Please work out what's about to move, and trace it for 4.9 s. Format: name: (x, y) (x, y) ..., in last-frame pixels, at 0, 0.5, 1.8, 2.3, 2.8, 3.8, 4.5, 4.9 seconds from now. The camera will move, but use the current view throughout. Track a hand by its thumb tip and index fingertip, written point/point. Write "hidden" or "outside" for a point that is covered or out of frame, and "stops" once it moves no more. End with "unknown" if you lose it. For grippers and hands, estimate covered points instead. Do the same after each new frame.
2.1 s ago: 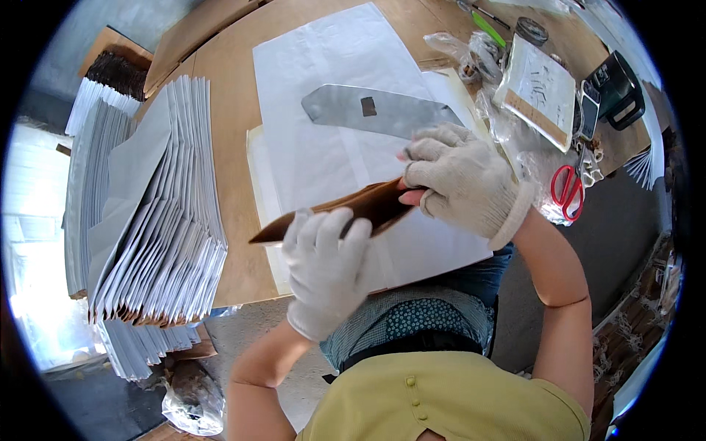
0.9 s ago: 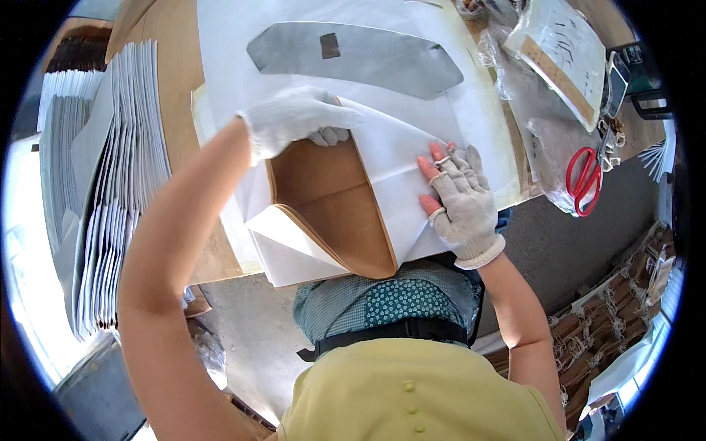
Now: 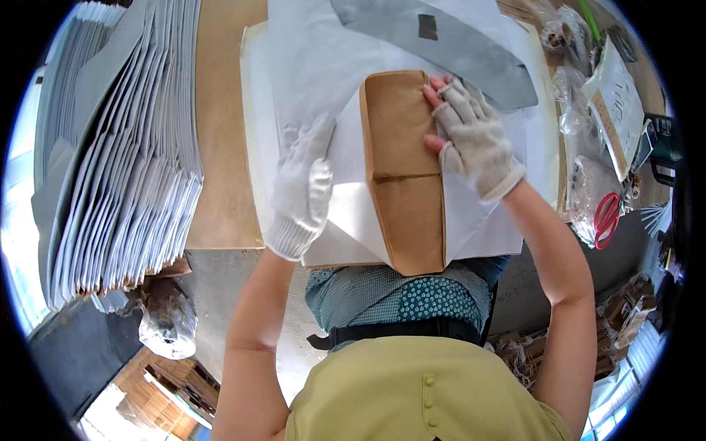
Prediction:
white paper bag with brown lining: (392, 110) (370, 112) (388, 97) (378, 84) (381, 64) (381, 86) (401, 111) (397, 123)
flat metal template plate with pointed ends: (441, 35) (441, 35) (441, 35) (441, 35) (441, 35) (412, 173) (405, 171) (403, 173)
left hand: (333, 158)/(320, 116) (243, 123)/(296, 107) (398, 125)/(361, 80) (430, 142)/(388, 83) (429, 142)/(384, 87) (326, 215)/(319, 186) (367, 221)/(358, 212) (369, 216)/(364, 208)
right hand: (431, 139)/(429, 87) (352, 197)/(349, 167) (420, 269)/(401, 261) (443, 138)/(443, 93) (380, 114)/(372, 89) (506, 158)/(516, 146) (489, 155)/(486, 128) (488, 208)/(486, 173)

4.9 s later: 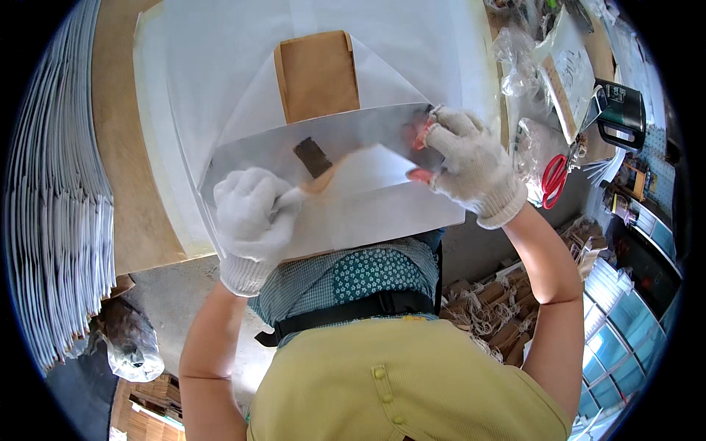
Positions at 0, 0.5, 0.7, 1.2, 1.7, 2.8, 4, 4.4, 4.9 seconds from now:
white paper bag with brown lining: (314, 94) (311, 65) (312, 74) (308, 71) (310, 35) hidden hidden hidden hidden
white paper bag with brown lining: hidden hidden hidden hidden hidden (316, 38) (321, 43) (329, 45) (326, 53)
flat metal template plate with pointed ends: (325, 149) (430, 134) (430, 134) (430, 134) (430, 134) outside (357, 6) stops
left hand: (293, 202)/(285, 195) (284, 137)/(273, 99) (286, 149)/(290, 124) (295, 175)/(297, 144) (286, 146)/(283, 118) unknown
right hand: (425, 176)/(421, 140) (417, 136)/(410, 69) (414, 153)/(408, 98) (335, 147)/(320, 118) (344, 139)/(334, 105) (492, 31)/(500, 12) (551, 121)/(535, 115) (502, 114)/(489, 103) (495, 102)/(477, 92)

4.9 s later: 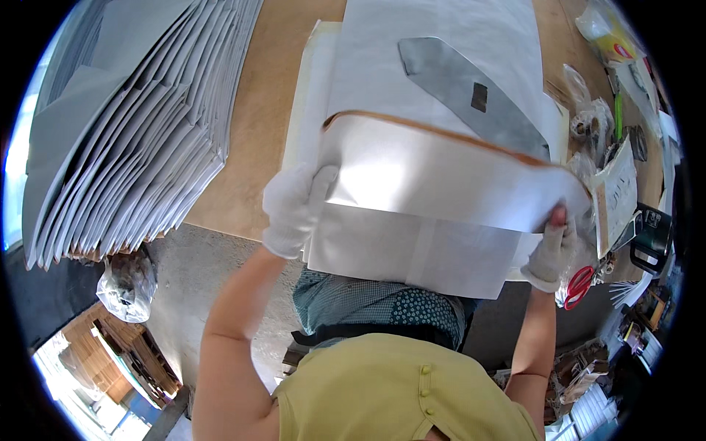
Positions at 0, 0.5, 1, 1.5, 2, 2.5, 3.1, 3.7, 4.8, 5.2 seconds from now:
white paper bag with brown lining: (436, 127) (429, 132) (429, 121) (425, 87) (417, 104) (410, 118) (414, 125) (402, 137) (407, 151) (415, 150)
left hand: (327, 178)/(321, 183) (380, 164)/(381, 140) (401, 174)/(393, 138) (407, 148)/(418, 121) (419, 250)/(453, 235) (422, 290)/(433, 277) (475, 221)/(484, 208) (481, 171)/(459, 166) (373, 183)/(367, 139) (403, 196)/(396, 143)
right hand: (552, 213)/(541, 201) (527, 180)/(525, 179) (396, 169)/(408, 130) (525, 190)/(535, 167) (514, 231)/(513, 222) (521, 223)/(526, 211) (527, 240)/(528, 228) (479, 245)/(499, 216) (444, 176)/(452, 138) (412, 309)/(395, 292)

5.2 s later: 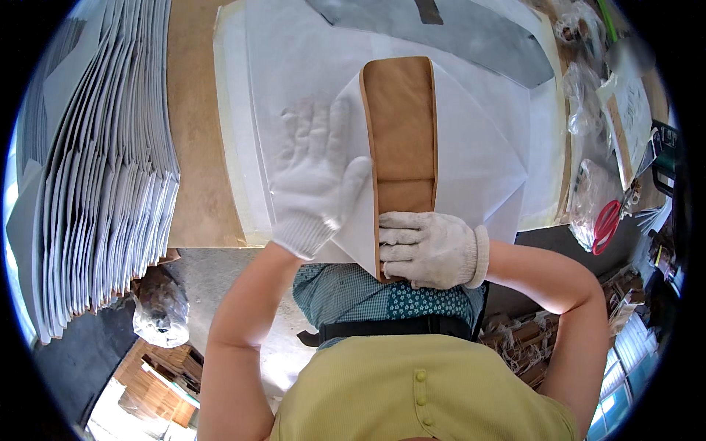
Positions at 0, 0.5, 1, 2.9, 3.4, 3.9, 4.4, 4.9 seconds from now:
white paper bag with brown lining: (386, 99) (393, 60) (399, 68) (389, 89) (386, 88) (380, 91) (383, 66) (376, 26)
flat metal template plate with pointed ends: (439, 20) (435, 15) (454, 153) (459, 148) (459, 148) (459, 148) (475, 161) (384, 138)
left hand: (368, 156)/(341, 98) (376, 161)/(348, 102) (317, 207)/(296, 162) (351, 150)/(359, 130) (374, 188)/(388, 174) (366, 169)/(366, 132) (311, 159)/(307, 128) (241, 165)/(278, 155)
right hand: (414, 282)/(389, 266) (508, 64)/(523, 46) (564, 158)/(559, 133) (477, 174)/(478, 102) (480, 182)/(478, 143) (410, 159)/(408, 123) (503, 154)/(503, 125) (484, 176)/(503, 128)

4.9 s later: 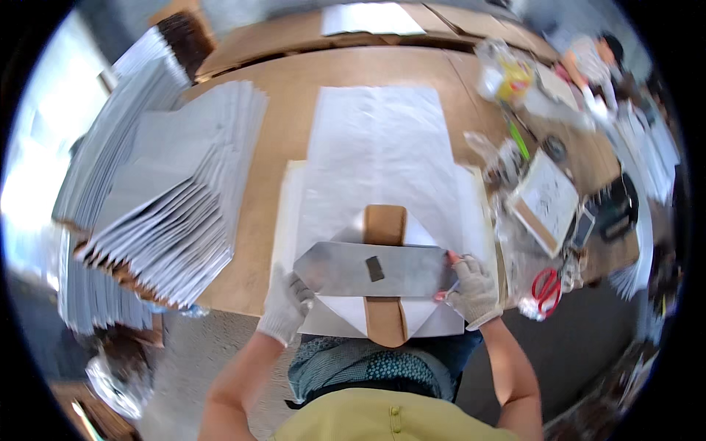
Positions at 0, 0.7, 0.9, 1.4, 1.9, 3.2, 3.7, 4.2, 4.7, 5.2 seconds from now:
white paper bag with brown lining: (381, 198) (153, 130) (186, 131) stops
white paper bag with brown lining: hidden (374, 219) (374, 219) (374, 219) (374, 219) (376, 211) (372, 206) (382, 208) (395, 191) (400, 196)
flat metal template plate with pointed ends: (377, 270) (404, 192) stops
left hand: (284, 265)/(308, 268) (71, 172)/(81, 176) (96, 245)/(103, 242) (102, 286)/(102, 266) (304, 289)/(318, 278) (319, 251)/(313, 242) (369, 266)/(355, 239) (356, 258)/(350, 237) (372, 236)/(372, 212) (380, 287)/(386, 261)
right hand: (445, 291)/(455, 256) (491, 201)/(499, 175) (494, 247)/(495, 203) outside (481, 329)/(472, 309) (466, 235)/(469, 233) (407, 234)/(417, 211) (430, 242)/(432, 216) (473, 234)/(481, 219) (455, 253)/(454, 247)

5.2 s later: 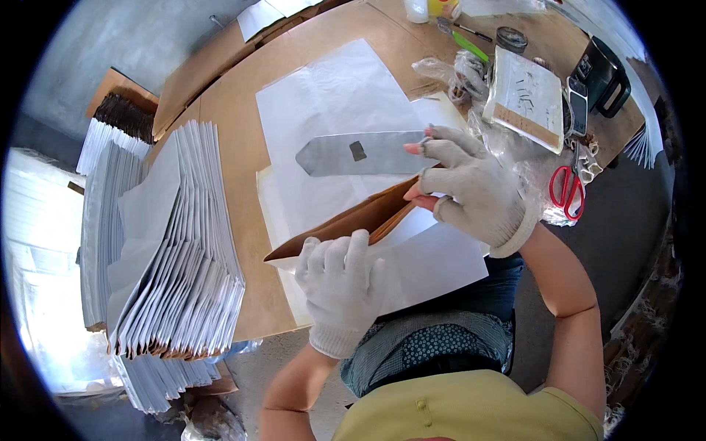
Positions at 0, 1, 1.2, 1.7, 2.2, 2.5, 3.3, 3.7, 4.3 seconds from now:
white paper bag with brown lining: (342, 165) (381, 183) (378, 184) (366, 200) (361, 193) (350, 197) (348, 199) (345, 205) (354, 198)
left hand: (373, 262)/(364, 235) (444, 236)/(440, 219) (436, 241)/(434, 226) (399, 205)/(388, 208) (390, 194)/(381, 193) (306, 242)/(312, 221) (293, 244)/(311, 228) (342, 251)/(321, 229) (380, 223)/(346, 195)
right hand: (432, 196)/(427, 191) (490, 206)/(484, 201) (459, 234)/(450, 211) (451, 249)/(442, 221) (429, 253)/(418, 216) (414, 240)/(406, 196) (350, 283)/(337, 269) (405, 229)/(386, 207) (421, 308)/(402, 306)

